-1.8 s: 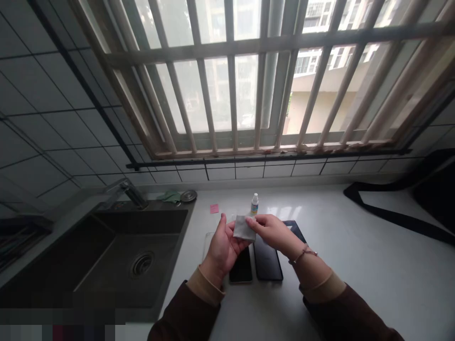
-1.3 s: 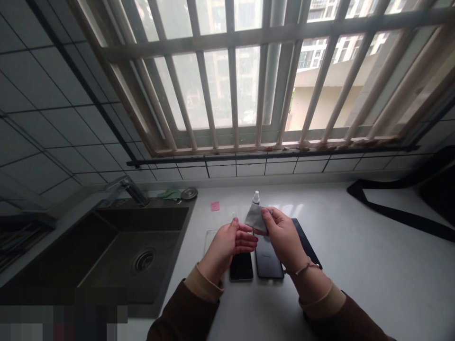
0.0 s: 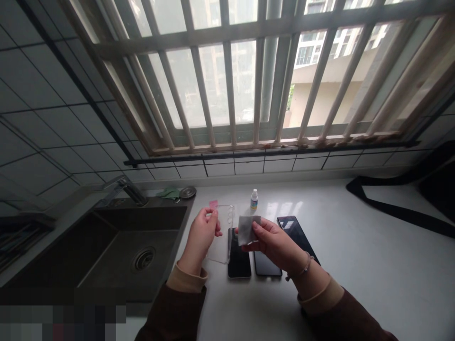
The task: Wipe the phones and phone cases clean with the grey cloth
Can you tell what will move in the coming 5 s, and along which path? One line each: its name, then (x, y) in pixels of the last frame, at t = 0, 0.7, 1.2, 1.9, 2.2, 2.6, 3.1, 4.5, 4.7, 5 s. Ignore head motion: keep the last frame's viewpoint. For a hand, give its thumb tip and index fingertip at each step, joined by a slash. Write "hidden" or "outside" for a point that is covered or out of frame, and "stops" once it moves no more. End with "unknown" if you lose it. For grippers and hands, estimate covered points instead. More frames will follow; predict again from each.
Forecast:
grey cloth: (247, 230) (259, 216) (243, 221) (237, 226) (233, 234) (229, 253) (263, 214) (267, 208) (247, 212) (239, 223)
clear phone case: (221, 233) (232, 237) (241, 244) (239, 236) (234, 233) (229, 232) (240, 239) (241, 239) (248, 245) (245, 240)
left hand: (220, 209)/(217, 214) (226, 213)/(241, 215) (242, 221)/(258, 217) (234, 219)/(248, 213) (227, 216)/(243, 213) (217, 213)/(233, 209) (228, 214)/(249, 216) (231, 214)/(242, 213) (240, 219)/(250, 215) (233, 214)/(241, 214)
right hand: (253, 223)/(241, 223) (263, 209)/(257, 210) (248, 227)/(239, 217) (243, 237)/(230, 227) (240, 247)/(225, 240) (238, 260)/(226, 261) (268, 211)/(260, 220) (273, 208)/(263, 208) (258, 223)/(248, 211) (249, 231)/(235, 221)

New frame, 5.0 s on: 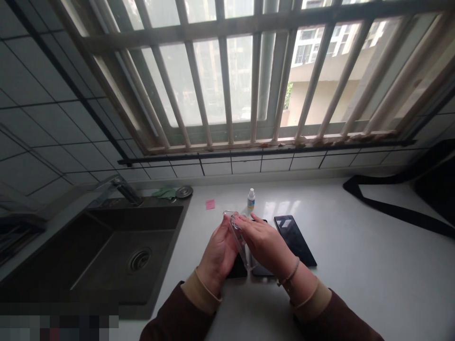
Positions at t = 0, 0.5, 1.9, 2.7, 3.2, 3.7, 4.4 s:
grey cloth: (235, 224) (227, 240) (250, 214) (229, 236) (238, 231) (238, 233) (260, 217)
clear phone case: (240, 242) (213, 226) (233, 248) (213, 229) (211, 225) (204, 230) (227, 236)
left hand: (228, 215)/(237, 215) (197, 209)/(209, 205) (230, 221)/(239, 224) (197, 216)/(203, 211) (185, 214)/(207, 209) (210, 229)/(205, 218) (219, 211)/(241, 217)
right hand: (245, 232)/(231, 222) (235, 247)/(225, 245) (256, 219)/(246, 216) (240, 241)/(226, 234) (243, 231)/(236, 237) (243, 224)/(233, 229) (269, 212)/(258, 215)

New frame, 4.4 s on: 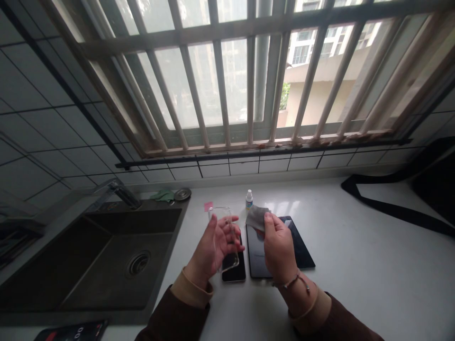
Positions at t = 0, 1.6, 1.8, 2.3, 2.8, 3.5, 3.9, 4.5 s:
grey cloth: (257, 219) (213, 257) (226, 236) (241, 228) (252, 218) (223, 230) (216, 253) (233, 225)
clear phone case: (224, 239) (221, 232) (223, 226) (220, 227) (226, 233) (223, 232) (214, 231) (235, 239)
left hand: (215, 214)/(237, 219) (227, 220)/(227, 228) (217, 218)/(219, 219) (210, 211)/(218, 213) (218, 214)/(229, 215) (216, 216)/(228, 214) (204, 214)/(214, 209) (231, 221)/(246, 216)
right hand: (265, 214)/(255, 217) (228, 267)/(210, 262) (238, 246)/(223, 237) (250, 220)/(239, 220) (253, 215)/(249, 214) (235, 251)/(218, 240) (231, 264)/(214, 256) (242, 239)/(228, 225)

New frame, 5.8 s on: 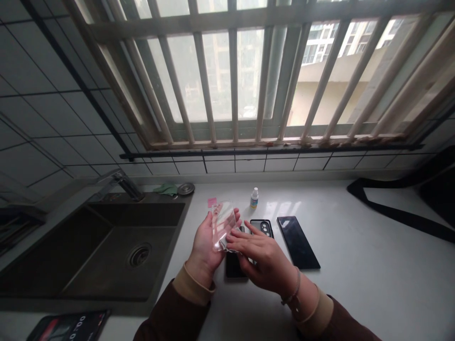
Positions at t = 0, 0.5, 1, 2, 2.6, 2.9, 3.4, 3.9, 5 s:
grey cloth: (227, 243) (236, 232) (244, 220) (237, 236) (255, 223) (250, 232) (260, 219) (245, 231) (252, 224)
clear phone case: (223, 227) (236, 233) (235, 232) (255, 221) (254, 265) (231, 235) (232, 219) (220, 213) (208, 254)
left hand: (214, 211)/(225, 206) (226, 211)/(237, 206) (227, 216)/(238, 212) (231, 213)/(238, 211) (242, 223)/(248, 228) (216, 211)/(220, 210) (206, 210)/(210, 207) (194, 208)/(199, 205) (202, 280)/(208, 282)

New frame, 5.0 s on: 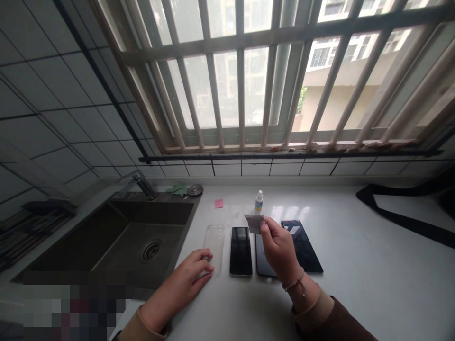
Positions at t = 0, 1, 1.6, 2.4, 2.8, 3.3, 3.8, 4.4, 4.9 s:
grey cloth: (255, 224) (248, 231) (244, 237) (244, 240) (249, 241) (248, 231) (260, 217) (249, 218) (237, 240)
black smartphone with light rim: (240, 250) (240, 250) (240, 250) (243, 250) (243, 256) (236, 248) (240, 227) (249, 235) (236, 223)
left hand: (208, 273)/(213, 276) (225, 279)/(230, 257) (232, 273)/(240, 251) (231, 271)/(242, 254) (228, 243)/(252, 249) (228, 230)/(248, 241) (233, 214)/(251, 221) (245, 221)/(260, 218) (228, 215)/(249, 218)
right hand: (262, 224)/(254, 223) (254, 228)/(245, 224) (247, 238)/(242, 238) (249, 229)/(246, 238) (251, 228)/(246, 235) (251, 223)/(245, 231) (265, 213)/(258, 214) (255, 228)/(244, 216) (244, 246)/(234, 241)

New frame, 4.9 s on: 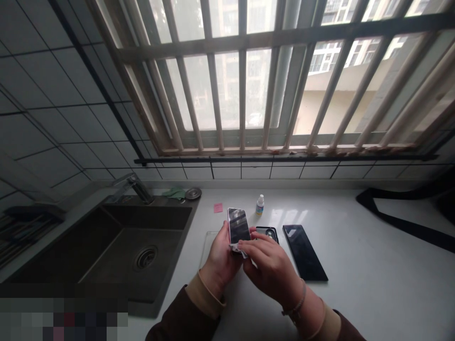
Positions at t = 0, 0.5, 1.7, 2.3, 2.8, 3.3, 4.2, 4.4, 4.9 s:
grey cloth: (240, 249) (260, 221) (266, 220) (233, 256) (236, 248) (239, 240) (270, 225) (275, 223) (250, 230)
black smartphone with light rim: (240, 231) (256, 249) (251, 249) (237, 236) (247, 245) (239, 238) (250, 246) (251, 246) (239, 233)
left hand: (230, 221)/(251, 224) (245, 226)/(264, 226) (246, 230)/(264, 242) (232, 223)/(246, 227) (242, 228)/(259, 237) (236, 225)/(243, 227) (243, 227)/(255, 231) (245, 230)/(258, 235) (230, 225)/(240, 222)
right hand: (247, 256)/(238, 250) (266, 230)/(258, 216) (271, 227)/(264, 213) (249, 269)/(230, 266) unknown

